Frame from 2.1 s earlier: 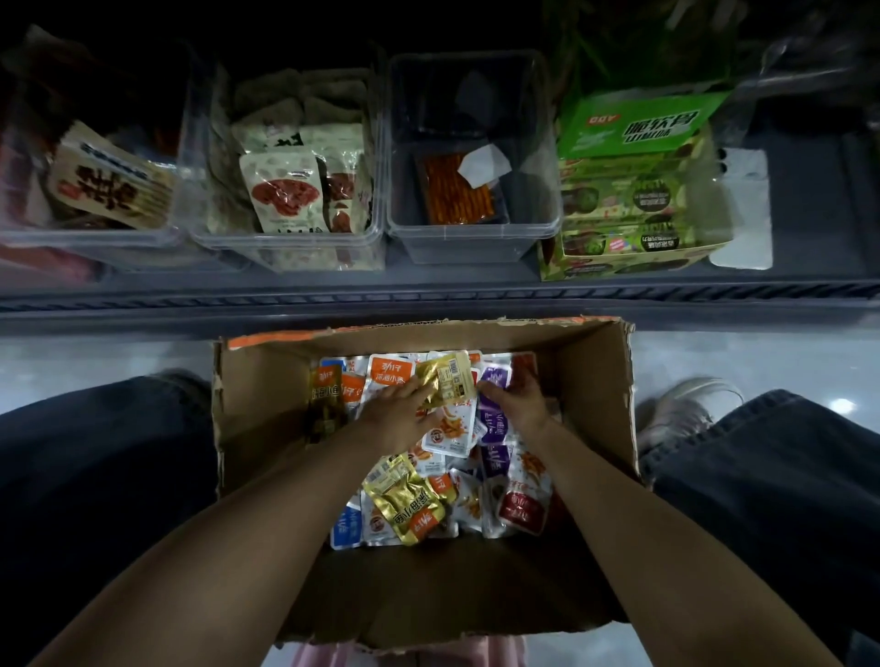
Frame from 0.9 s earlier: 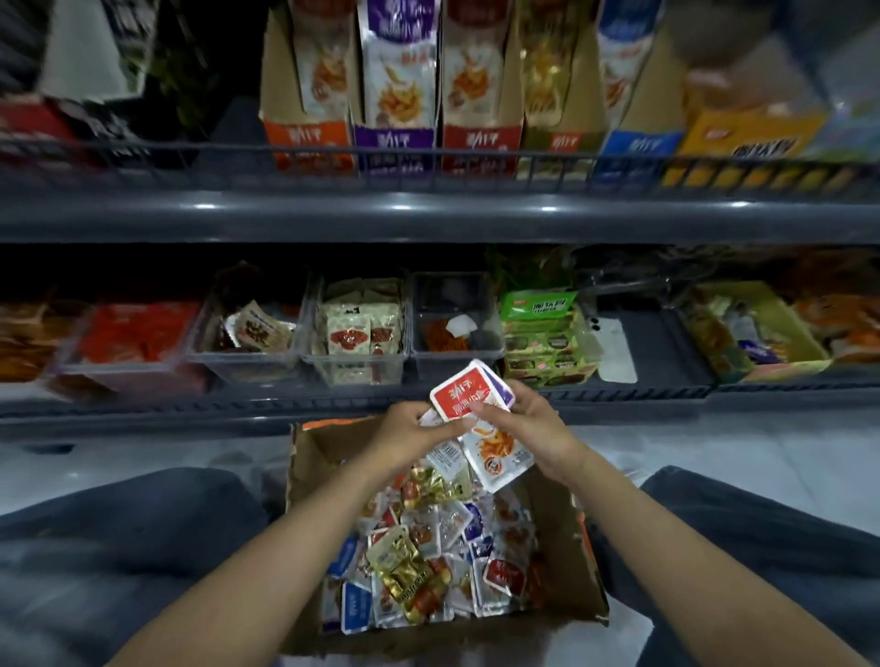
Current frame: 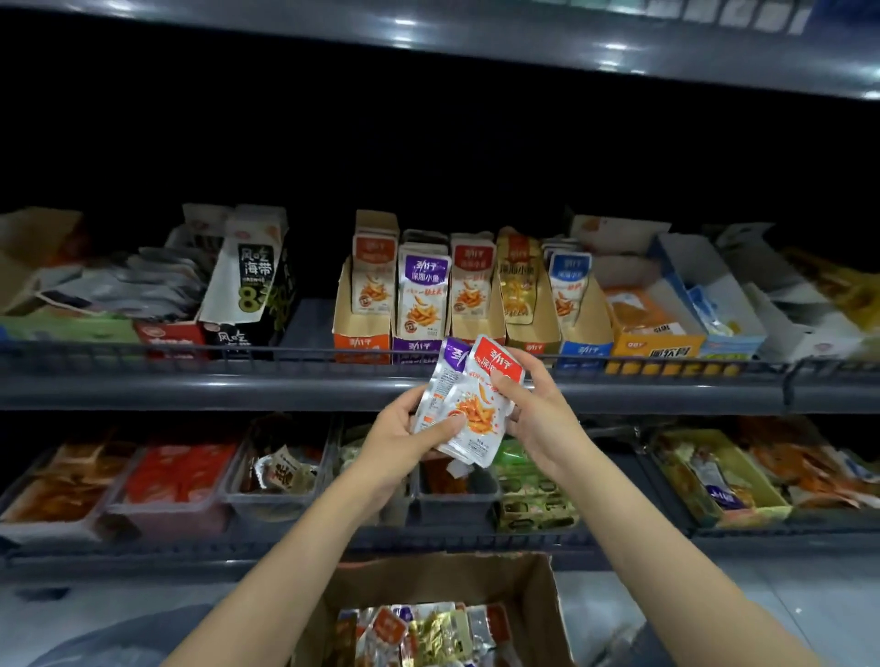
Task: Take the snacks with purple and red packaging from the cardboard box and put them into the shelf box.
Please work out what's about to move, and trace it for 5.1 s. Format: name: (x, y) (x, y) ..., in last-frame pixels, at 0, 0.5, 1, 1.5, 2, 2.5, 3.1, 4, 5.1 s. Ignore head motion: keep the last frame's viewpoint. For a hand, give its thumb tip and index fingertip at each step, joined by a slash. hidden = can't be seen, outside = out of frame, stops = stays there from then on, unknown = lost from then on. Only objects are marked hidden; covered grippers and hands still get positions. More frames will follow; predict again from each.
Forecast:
red and white snack packet: (480, 402) (506, 328) (493, 255) (473, 275) (471, 279) (471, 285) stops
purple and white snack packet: (441, 386) (456, 327) (383, 284) (399, 290) (411, 294) (443, 285) (430, 270) (436, 297) (427, 306)
left hand: (465, 422)/(457, 388) (472, 332)/(461, 310) (386, 270)/(378, 255) (402, 273)/(396, 255) (410, 275)/(401, 258) (453, 292)/(437, 237) (398, 254)/(417, 262) (418, 313)/(396, 272) (423, 328)/(400, 274)
right hand: (490, 374)/(498, 350) (518, 319)/(528, 285) (501, 249)/(507, 215) (474, 262)/(475, 234) (471, 252)/(472, 235) (442, 251)/(451, 233) (428, 242)/(435, 181) (424, 268)/(430, 240) (444, 299)/(443, 245)

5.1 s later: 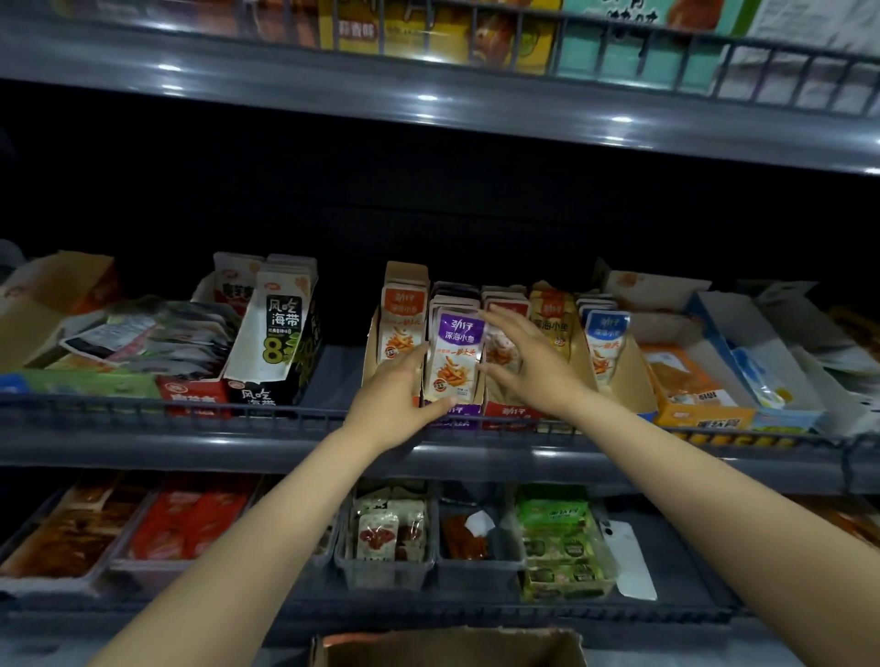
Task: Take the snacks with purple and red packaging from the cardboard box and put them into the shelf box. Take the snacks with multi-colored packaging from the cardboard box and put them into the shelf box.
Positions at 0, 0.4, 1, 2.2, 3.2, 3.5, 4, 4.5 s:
gold snack packet: outside outside outside outside (483, 656) (500, 604) (520, 521) (505, 499)
purple and white snack packet: hidden hidden hidden hidden (482, 576) (504, 519) (471, 490) (467, 465)
orange and white snack packet: hidden hidden hidden hidden hidden (450, 547) (453, 522) (490, 539)
left hand: (459, 396)/(434, 335) (455, 528)/(440, 463) outside/(387, 653) outside (476, 594)/(476, 589) (503, 542)/(498, 539) (503, 491)/(502, 480) (500, 445)/(513, 455)
right hand: (480, 364)/(480, 306) (505, 543)/(499, 469) outside/(506, 663) outside (504, 633)/(508, 602) (498, 575)/(511, 555) (523, 493)/(506, 488) (520, 446)/(481, 434)

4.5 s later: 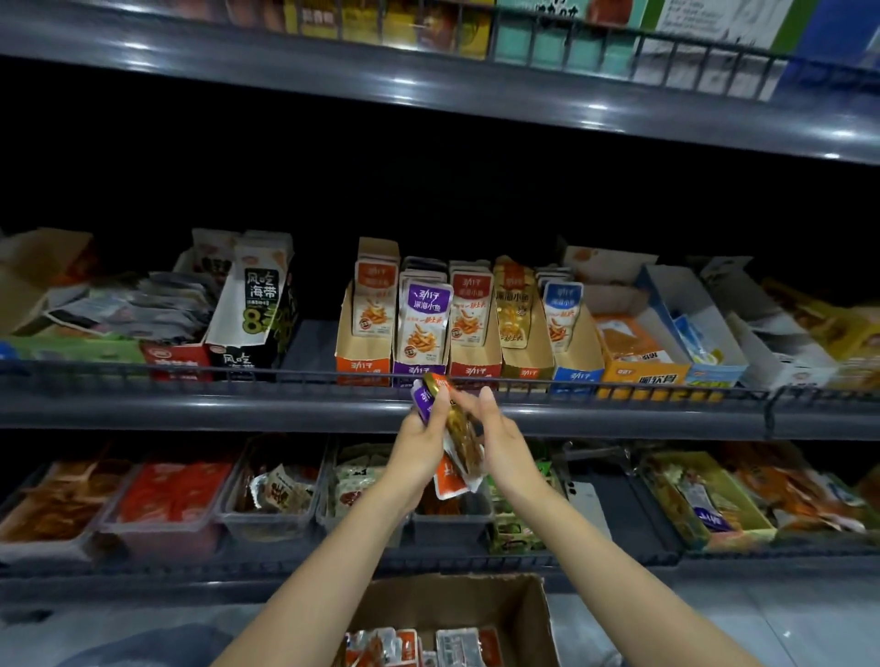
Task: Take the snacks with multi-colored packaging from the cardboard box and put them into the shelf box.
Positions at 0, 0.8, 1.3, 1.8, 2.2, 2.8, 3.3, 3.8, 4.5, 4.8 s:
gold snack packet: (458, 430) (526, 356) (533, 339) (531, 272) (515, 302) (514, 307) (512, 318) stops
purple and white snack packet: (429, 410) (473, 379) (486, 357) (461, 307) (464, 314) (462, 320) (469, 315) (437, 298) (421, 327) (423, 327)
orange and white snack packet: (448, 470) (448, 419) (456, 399) (432, 350) (437, 356) (434, 363) (433, 359) (374, 343) (345, 338) (346, 314)
left hand: (456, 388)/(471, 403) (495, 386)/(490, 367) (513, 362)/(503, 341) (484, 308)/(475, 292) (486, 313)/(476, 298) (484, 322)/(475, 304) (484, 335)/(477, 316) (400, 323)/(392, 309) (335, 290)/(349, 299) (319, 279)/(347, 278)
right hand: (475, 391)/(442, 385) (525, 343)/(534, 305) (538, 324)/(537, 292) (536, 271)/(542, 239) (513, 297)/(512, 266) (513, 308)/(508, 266) (461, 299)/(461, 267) (437, 283)/(439, 267) (414, 317)/(412, 278) (386, 287)/(392, 251)

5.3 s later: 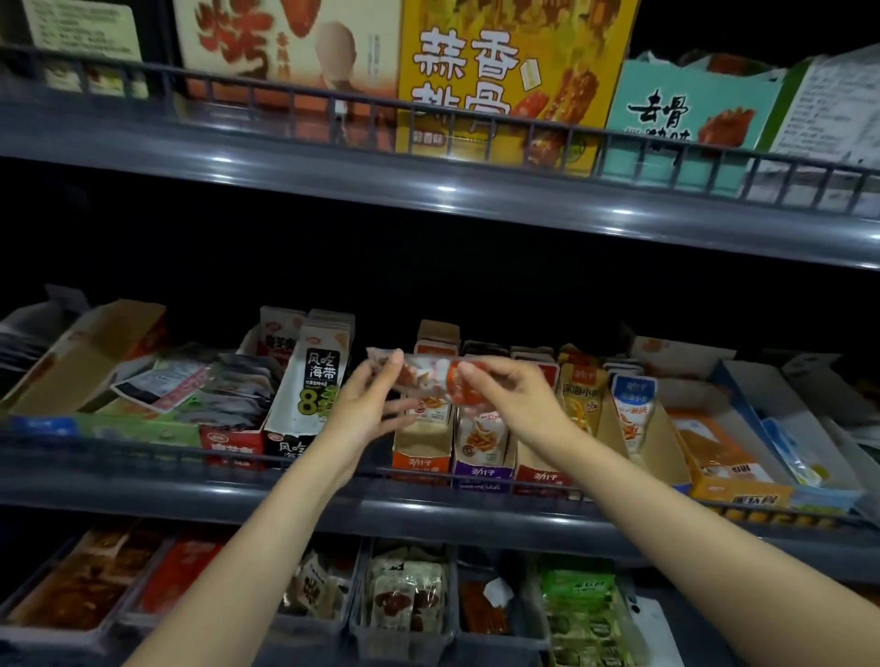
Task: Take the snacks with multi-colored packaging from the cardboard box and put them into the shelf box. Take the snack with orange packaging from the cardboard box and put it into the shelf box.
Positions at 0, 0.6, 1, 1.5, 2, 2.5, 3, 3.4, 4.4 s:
orange and white snack packet: (429, 377) (429, 349) (428, 353) (432, 377) (430, 385) (430, 395) stops
left hand: (404, 359)/(407, 355) (398, 360)/(407, 354) (409, 380)/(411, 364) (420, 401)/(415, 370) (423, 407)/(410, 370) (437, 419)/(419, 374) outside/(442, 616) outside outside
right hand: (462, 373)/(449, 363) (449, 341)/(459, 318) (430, 332)/(425, 315) (429, 354)/(423, 336) (429, 360)/(423, 339) (478, 399)/(469, 354) outside/(537, 612) outside outside

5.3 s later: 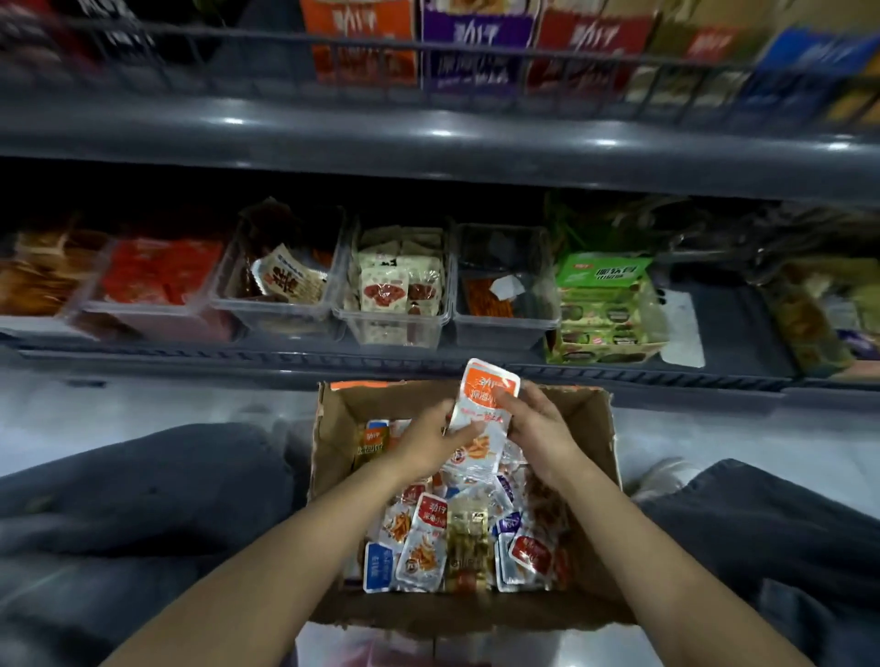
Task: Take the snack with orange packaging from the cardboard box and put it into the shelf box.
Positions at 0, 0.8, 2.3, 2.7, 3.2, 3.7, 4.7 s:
orange and white snack packets: (481, 418) (532, 225) outside outside outside outside outside
left hand: (485, 423)/(480, 415) (508, 259)/(520, 246) outside outside outside outside (420, 377)/(409, 319)
right hand: (491, 392)/(491, 379) (586, 152)/(592, 59) outside outside outside outside (547, 393)/(548, 315)

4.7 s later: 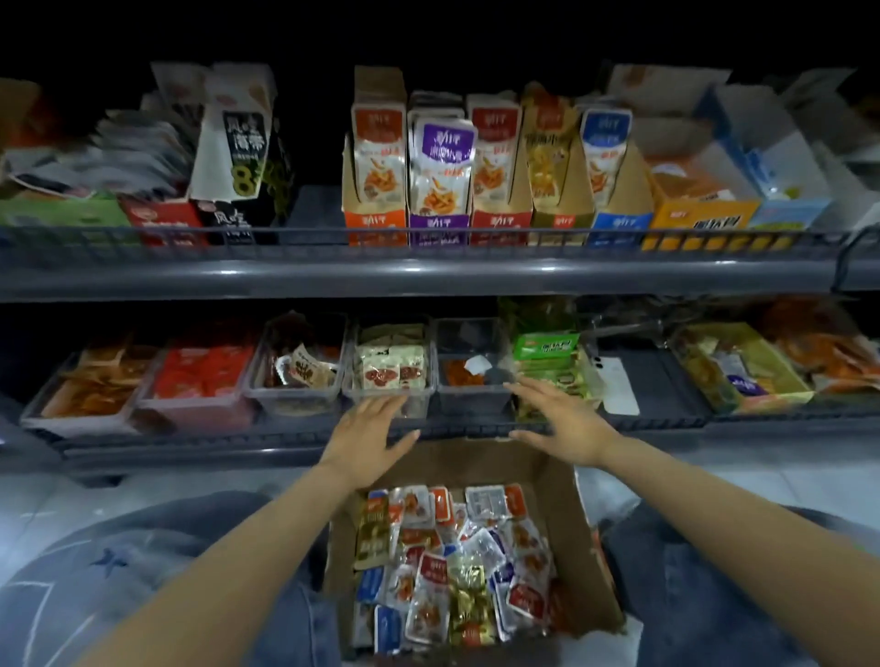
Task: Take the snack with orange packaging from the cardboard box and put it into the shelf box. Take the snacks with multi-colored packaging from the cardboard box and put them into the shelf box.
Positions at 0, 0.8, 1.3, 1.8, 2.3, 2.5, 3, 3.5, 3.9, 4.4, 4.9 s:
red and white snack packets: (429, 598) (429, 598) (429, 581) (429, 583) (448, 509) (467, 484) (488, 456) (521, 392) (519, 354) (520, 295) (523, 205)
blue and white snack packet: hidden hidden hidden (394, 605) (418, 524) (435, 498) (449, 462) (444, 395) (439, 362) (458, 320) (454, 250)
left hand: (419, 429)/(407, 389) (415, 541)/(407, 534) (411, 548)/(415, 533) (412, 571)/(411, 564) (434, 498)/(429, 505) (449, 470)/(442, 472) (453, 419)/(468, 433) (427, 350)/(442, 361) (478, 342)/(471, 340) (515, 321)/(504, 296) (498, 262)/(489, 232)
right hand: (509, 431)/(504, 378) (483, 558)/(488, 538) (436, 575)/(444, 560) (440, 569)/(449, 574) (456, 501)/(460, 507) (468, 468)/(470, 471) (482, 423)/(471, 427) (524, 350)/(515, 350) (512, 313)/(504, 316) (511, 264)/(524, 251) (524, 185)/(524, 181)

